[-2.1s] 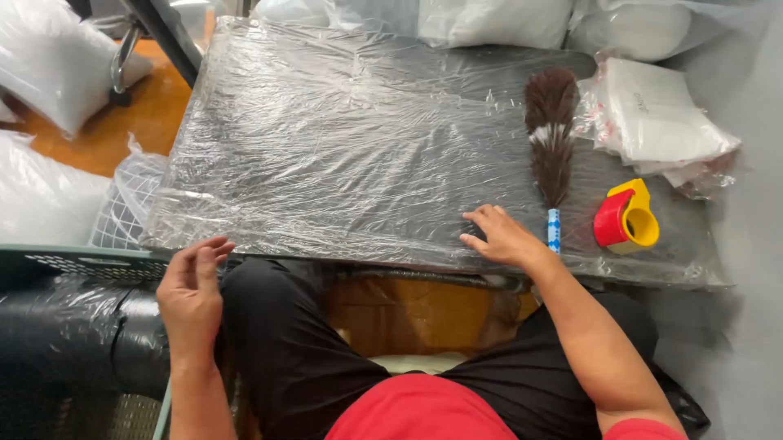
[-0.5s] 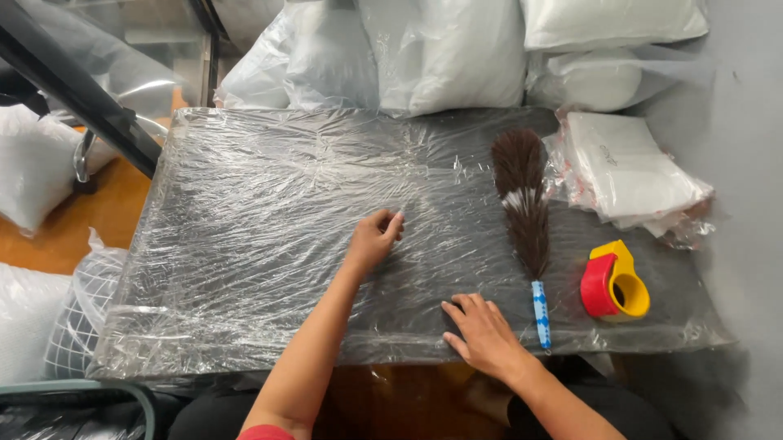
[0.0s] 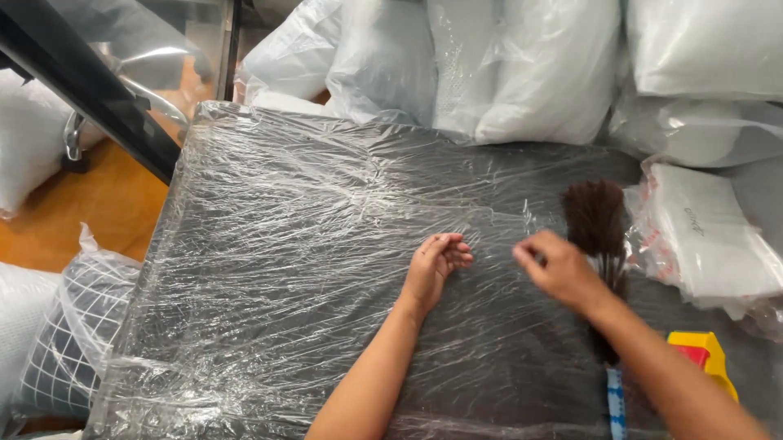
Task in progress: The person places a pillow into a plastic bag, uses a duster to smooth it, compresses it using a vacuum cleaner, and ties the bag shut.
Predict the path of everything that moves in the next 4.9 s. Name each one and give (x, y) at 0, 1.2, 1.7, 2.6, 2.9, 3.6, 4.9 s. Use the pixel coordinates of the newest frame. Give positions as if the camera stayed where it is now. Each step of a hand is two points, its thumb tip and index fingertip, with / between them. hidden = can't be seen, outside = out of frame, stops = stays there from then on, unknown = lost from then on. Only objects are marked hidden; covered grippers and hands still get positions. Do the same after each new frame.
white pillow in a clear plastic bag: hidden hidden hidden (446, 220) (375, 239) (381, 329) (464, 419)
left hand: (444, 238)/(458, 237) (435, 236)/(452, 236) (429, 234)/(448, 234) (381, 249)/(422, 227) (365, 286)/(403, 259) (328, 389)/(356, 361) outside

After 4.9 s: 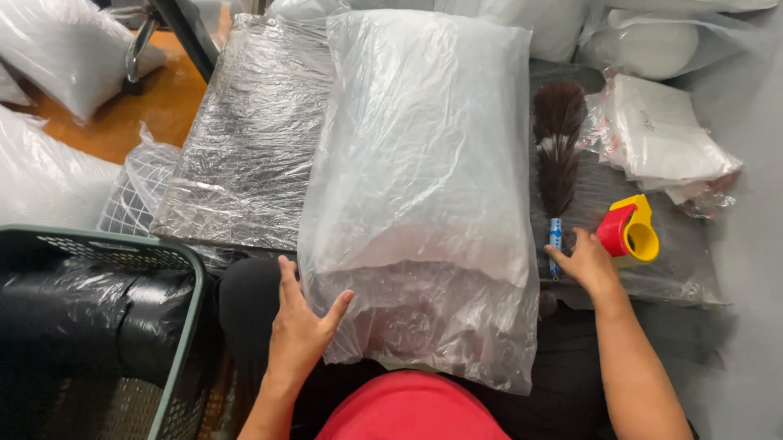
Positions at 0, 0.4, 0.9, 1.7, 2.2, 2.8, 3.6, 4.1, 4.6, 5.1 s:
white pillow in a clear plastic bag: (422, 171) (420, 168) (421, 168) (413, 168) (421, 182) (428, 188) (428, 177) (418, 172) (420, 169) (417, 176)
brown feather duster with blue handle: (557, 161) (572, 112) (463, 222) (442, 289) (634, 206) (582, 231) (381, 269) (366, 154) (541, 104) (451, 74)
left hand: (347, 300)/(280, 264) (326, 309)/(298, 277) (299, 311)/(282, 282) (265, 314)/(256, 294) (272, 312)/(268, 309) (291, 332)/(289, 334) (287, 339)/(285, 345) (307, 284)/(283, 250) (454, 228)/(410, 168) (448, 234)/(406, 176)
right hand: (551, 251)/(573, 242) (583, 217)/(595, 193) (563, 304)/(561, 288) (515, 361)/(536, 356) (545, 338)/(562, 345) (567, 354)/(576, 356) (481, 340)/(477, 309) (475, 269)/(472, 229) (570, 183)/(569, 164) (522, 144)/(525, 116)

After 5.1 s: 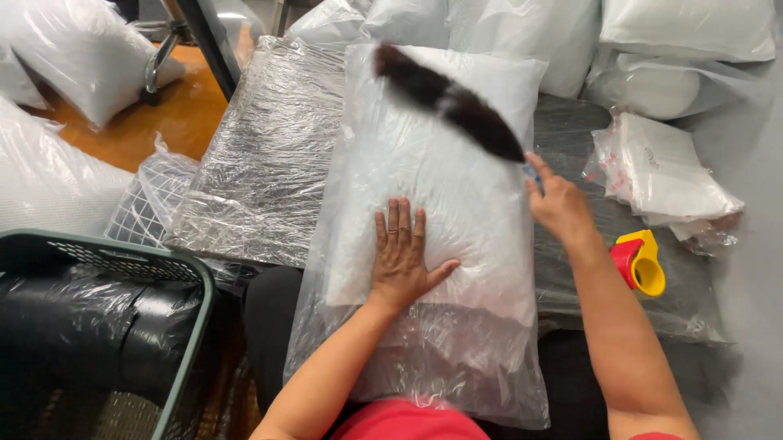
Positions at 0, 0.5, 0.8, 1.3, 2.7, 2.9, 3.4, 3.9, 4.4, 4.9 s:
white pillow in a clear plastic bag: (431, 208) (430, 210) (431, 210) (429, 210) (433, 210) (435, 209) (433, 211) (444, 158) (456, 176) (458, 200)
brown feather duster with blue handle: (462, 110) (362, 177) (347, 216) (443, 75) (468, 281) (470, 311) (507, 185) (527, 162) (599, 188) (564, 158)
left hand: (459, 266)/(420, 208) (457, 265)/(416, 209) (454, 262)/(415, 210) (454, 260)/(415, 207) (359, 273)/(331, 246) (338, 280)/(317, 261) (356, 263)/(347, 262) (451, 244)/(418, 183) (521, 303)/(528, 269) (518, 408)/(522, 377)
right hand: (532, 180)/(535, 154) (454, 191)/(443, 172) (436, 234)/(420, 214) (504, 151)/(501, 125) (540, 372)/(547, 364) (558, 370)/(567, 365) (495, 304)/(530, 285) (450, 284)/(460, 272) (553, 283)/(535, 285) (583, 277)/(600, 258)

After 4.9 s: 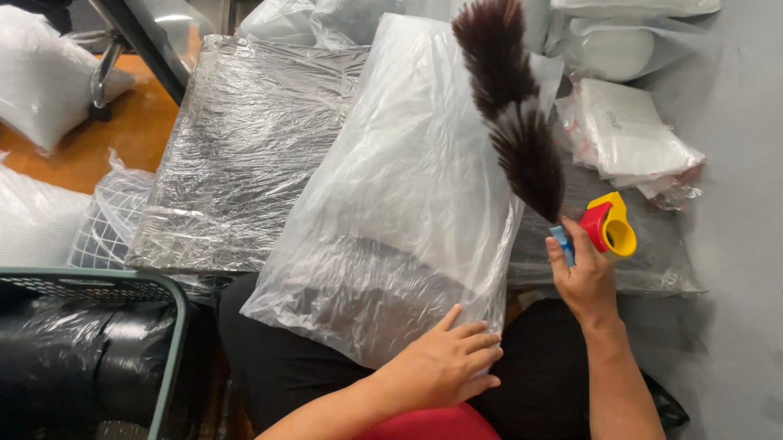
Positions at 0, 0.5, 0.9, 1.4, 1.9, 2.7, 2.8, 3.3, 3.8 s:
white pillow in a clear plastic bag: (416, 183) (418, 186) (421, 188) (421, 180) (431, 176) stops
brown feather duster with blue handle: (516, 125) (406, 216) (443, 207) (420, 213) (394, 157) (405, 116) (526, 55) (420, 137) (413, 258)
left hand: (492, 384)/(495, 353) (389, 340)/(361, 291) (390, 353)/(372, 329) (377, 350)/(371, 359) (439, 261)/(384, 216) (440, 271)/(390, 224) (440, 272)/(389, 225) (427, 278)/(384, 229) (289, 291)/(276, 275)
right hand: (550, 243)/(564, 222) (494, 300)/(480, 273) (507, 305)/(499, 279) (495, 309)/(487, 284) (483, 273)/(487, 244) (508, 167)/(507, 147) (557, 115)/(569, 99) (517, 210)/(509, 188) (525, 315)/(518, 291)

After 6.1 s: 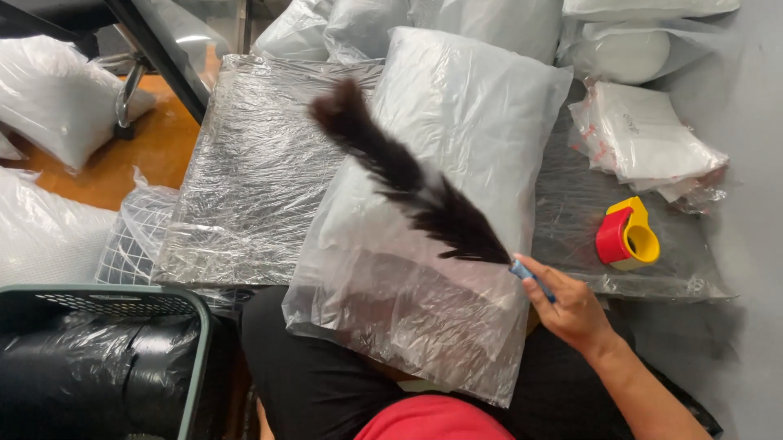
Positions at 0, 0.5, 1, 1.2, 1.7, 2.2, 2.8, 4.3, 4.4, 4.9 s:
white pillow in a clear plastic bag: (438, 196) (438, 196) (447, 192) (456, 197) (447, 195) stops
brown feather duster with blue handle: (422, 186) (439, 257) (482, 178) (378, 254) (385, 137) (433, 304) (484, 207) (424, 300) (474, 236) (472, 248)
right hand: (525, 286)/(511, 259) (525, 345)/(521, 322) (537, 293)/(541, 263) (499, 299)/(486, 269) (502, 189)/(494, 163) (545, 334)/(551, 325) (559, 318)/(562, 309) (537, 347)/(536, 327) (548, 335)/(548, 318) (544, 345)/(553, 332)

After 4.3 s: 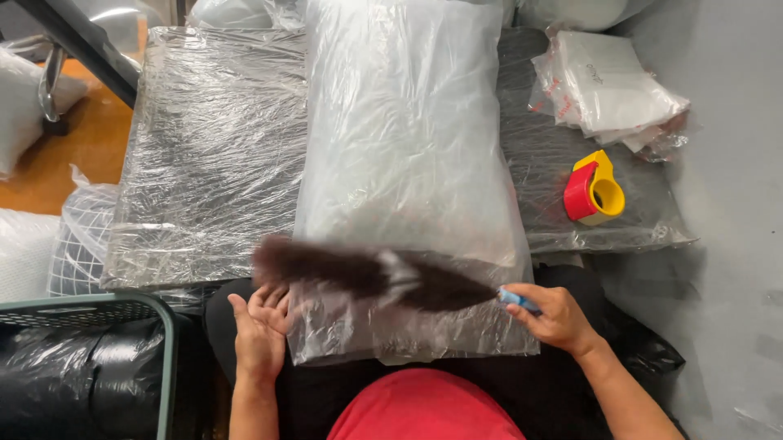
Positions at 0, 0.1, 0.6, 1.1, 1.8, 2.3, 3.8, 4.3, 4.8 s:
white pillow in a clear plastic bag: (406, 159) (405, 163) (408, 164) (404, 150) (355, 88) (412, 130) (410, 139) (405, 138) (409, 156)
brown feather duster with blue handle: (394, 277) (440, 206) (439, 220) (495, 114) (452, 37) (613, 83) (541, 105) (648, 92) (640, 132)
left hand: (226, 298)/(277, 278) (230, 294)/(279, 276) (293, 273)/(306, 265) (334, 241)/(343, 247) (399, 163)/(394, 120) (490, 236)/(497, 211) (365, 264)/(311, 232) (364, 263)/(313, 232) (339, 251)/(308, 239)
right hand: (509, 311)/(506, 291) (519, 297)/(518, 281) (516, 307)/(524, 294) (472, 239)/(502, 226) (415, 219)/(414, 209) (582, 210)/(571, 201) (551, 166)/(556, 147) (654, 183)/(667, 164) (518, 257)/(534, 233)

